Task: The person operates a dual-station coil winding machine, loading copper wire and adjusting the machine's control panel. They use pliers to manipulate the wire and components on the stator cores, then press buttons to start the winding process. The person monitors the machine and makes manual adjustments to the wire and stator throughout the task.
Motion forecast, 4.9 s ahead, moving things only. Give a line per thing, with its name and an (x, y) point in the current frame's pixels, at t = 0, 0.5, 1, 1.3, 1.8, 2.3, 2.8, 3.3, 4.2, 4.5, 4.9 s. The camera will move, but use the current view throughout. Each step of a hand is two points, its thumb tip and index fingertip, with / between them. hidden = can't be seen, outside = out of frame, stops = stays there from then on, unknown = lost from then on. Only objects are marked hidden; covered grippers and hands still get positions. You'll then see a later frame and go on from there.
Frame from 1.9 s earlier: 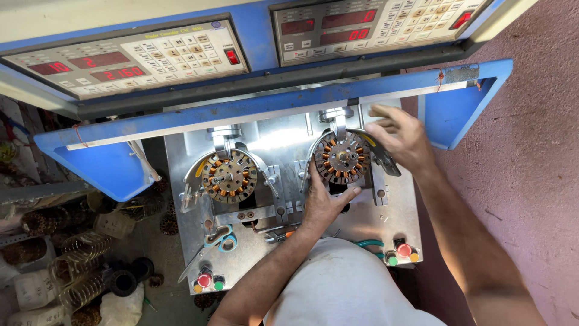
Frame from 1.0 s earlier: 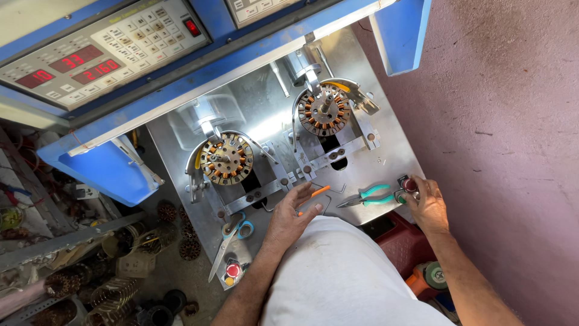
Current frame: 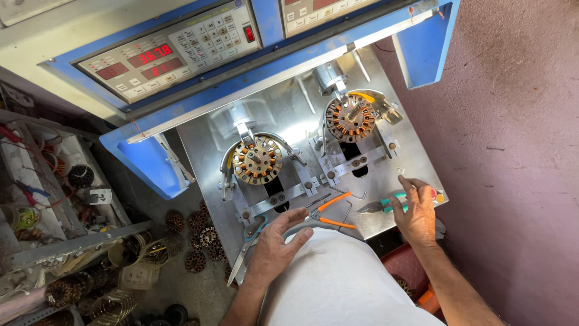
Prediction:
left hand: (311, 231)/(302, 212) (290, 224)/(282, 206) (276, 221)/(270, 206) (258, 220)/(252, 207) (245, 214)/(240, 204) (245, 211)/(240, 203) (241, 210)/(236, 199) (245, 207)/(238, 196) stops
right hand: (390, 199)/(400, 177) (348, 194)/(349, 174) (332, 186)/(330, 167) (317, 182)/(312, 163) (305, 176)/(300, 153) (305, 177)/(299, 154) (305, 178)/(300, 154) (306, 176)/(302, 152) (305, 179)/(300, 155) stops

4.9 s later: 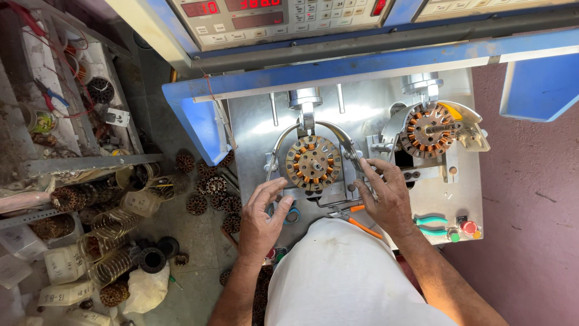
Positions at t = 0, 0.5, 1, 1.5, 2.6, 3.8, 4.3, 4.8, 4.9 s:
left hand: (291, 198)/(284, 181) (291, 199)/(285, 183) (292, 199)/(284, 184) (294, 199)/(286, 183) (296, 199)/(290, 184) (301, 198)/(296, 180) stops

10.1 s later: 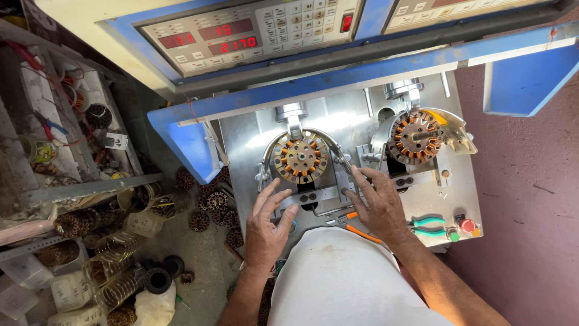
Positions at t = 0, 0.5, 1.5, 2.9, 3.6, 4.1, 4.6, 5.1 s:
left hand: (296, 207)/(289, 191) (296, 208)/(289, 192) (295, 207)/(286, 190) (325, 218)/(319, 202) (323, 226)/(315, 209) (298, 229)/(292, 214) (282, 222)/(275, 207) (286, 217)/(278, 203)
right hand: (347, 195)/(352, 167) (347, 196)/(352, 168) (348, 193)/(354, 166) (435, 217)/(463, 202) (428, 211)/(455, 194) (362, 207)/(373, 185) (338, 194)/(346, 167) (339, 192)/(345, 168)

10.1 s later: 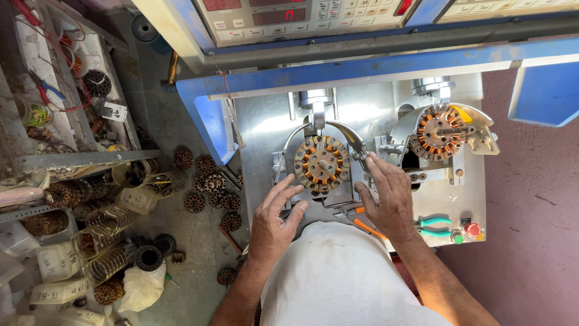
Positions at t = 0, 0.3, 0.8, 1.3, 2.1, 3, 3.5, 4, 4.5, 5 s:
left hand: (307, 205)/(301, 189) (308, 205)/(301, 189) (308, 206)/(303, 191) (292, 206)/(280, 190) (269, 220)/(250, 202) (289, 215)/(271, 195) (293, 203)/(274, 186) (295, 198)/(280, 181) (300, 210)/(288, 192) (299, 213)/(287, 196)
right hand: (355, 187)/(367, 160) (357, 187)/(367, 160) (357, 186)/(368, 160) (355, 184)/(370, 156) (351, 160)/(363, 132) (362, 192)/(368, 166) (363, 184)/(372, 159) (363, 184)/(371, 159) (360, 183)/(369, 158) (357, 186)/(366, 161)

